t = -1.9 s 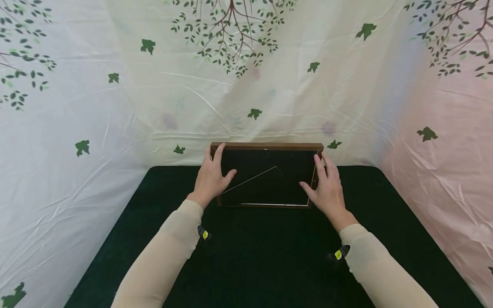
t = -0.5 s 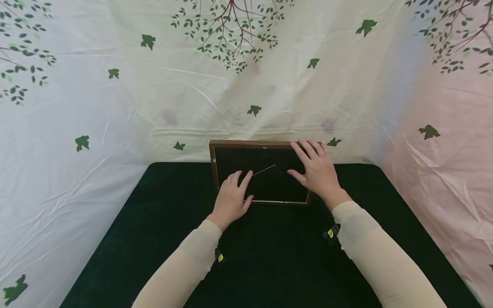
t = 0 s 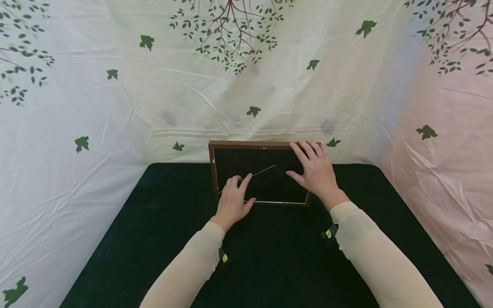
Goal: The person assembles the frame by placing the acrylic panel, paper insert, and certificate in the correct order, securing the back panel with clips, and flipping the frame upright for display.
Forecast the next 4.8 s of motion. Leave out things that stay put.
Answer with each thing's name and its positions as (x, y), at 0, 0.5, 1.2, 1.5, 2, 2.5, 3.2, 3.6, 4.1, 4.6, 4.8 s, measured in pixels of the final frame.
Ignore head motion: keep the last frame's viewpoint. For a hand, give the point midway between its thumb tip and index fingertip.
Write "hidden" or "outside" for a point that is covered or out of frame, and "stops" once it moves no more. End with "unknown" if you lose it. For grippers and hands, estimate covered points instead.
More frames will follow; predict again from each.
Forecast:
left hand: (254, 185) (254, 190) (252, 199) (252, 200) (244, 191) (244, 191) (240, 199) (239, 179) (256, 160) (262, 157) (261, 158)
right hand: (290, 159) (291, 160) (297, 161) (300, 164) (294, 169) (289, 173) (283, 184) (294, 185) (301, 193) stops

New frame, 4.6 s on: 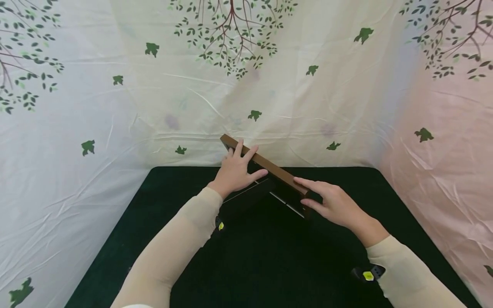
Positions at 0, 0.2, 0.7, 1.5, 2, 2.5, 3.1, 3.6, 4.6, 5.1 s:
wooden picture frame with certificate: (266, 176) (265, 177) (264, 182) (258, 184) (261, 182) (262, 186) (262, 191) (262, 191) (248, 196) (254, 190)
left hand: (262, 158) (262, 159) (258, 159) (259, 157) (264, 155) (253, 167) (266, 200) (262, 197) (223, 186) (219, 174)
right hand: (300, 192) (298, 193) (281, 204) (252, 213) (249, 213) (260, 209) (263, 170) (253, 167) (245, 161) (254, 159)

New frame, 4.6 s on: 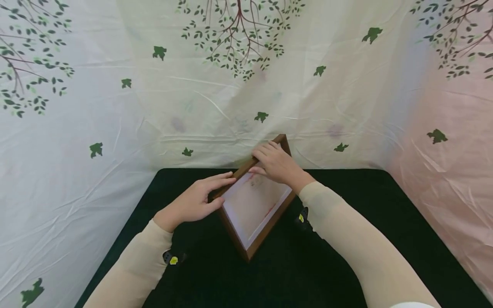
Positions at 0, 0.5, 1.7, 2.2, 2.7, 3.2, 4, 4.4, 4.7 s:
wooden picture frame with certificate: (256, 198) (262, 193) (270, 180) (274, 184) (273, 180) (262, 183) (252, 186) (249, 191) (247, 196)
left hand: (231, 189) (226, 177) (233, 156) (235, 163) (234, 156) (213, 156) (210, 142) (220, 140) (223, 143)
right hand: (252, 164) (261, 161) (280, 148) (309, 161) (317, 155) (309, 164) (292, 188) (282, 199) (274, 207)

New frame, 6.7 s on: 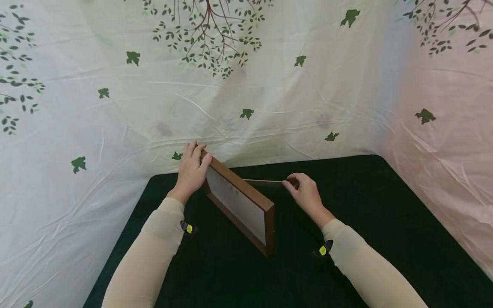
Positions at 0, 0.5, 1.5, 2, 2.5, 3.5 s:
wooden picture frame with certificate: (236, 201) (246, 200) (249, 196) (249, 194) (246, 171) (254, 179)
left hand: (209, 149) (224, 143) (204, 165) (208, 168) (203, 170) (210, 186)
right hand: (285, 181) (294, 180) (287, 211) (285, 203) (297, 157) (307, 156)

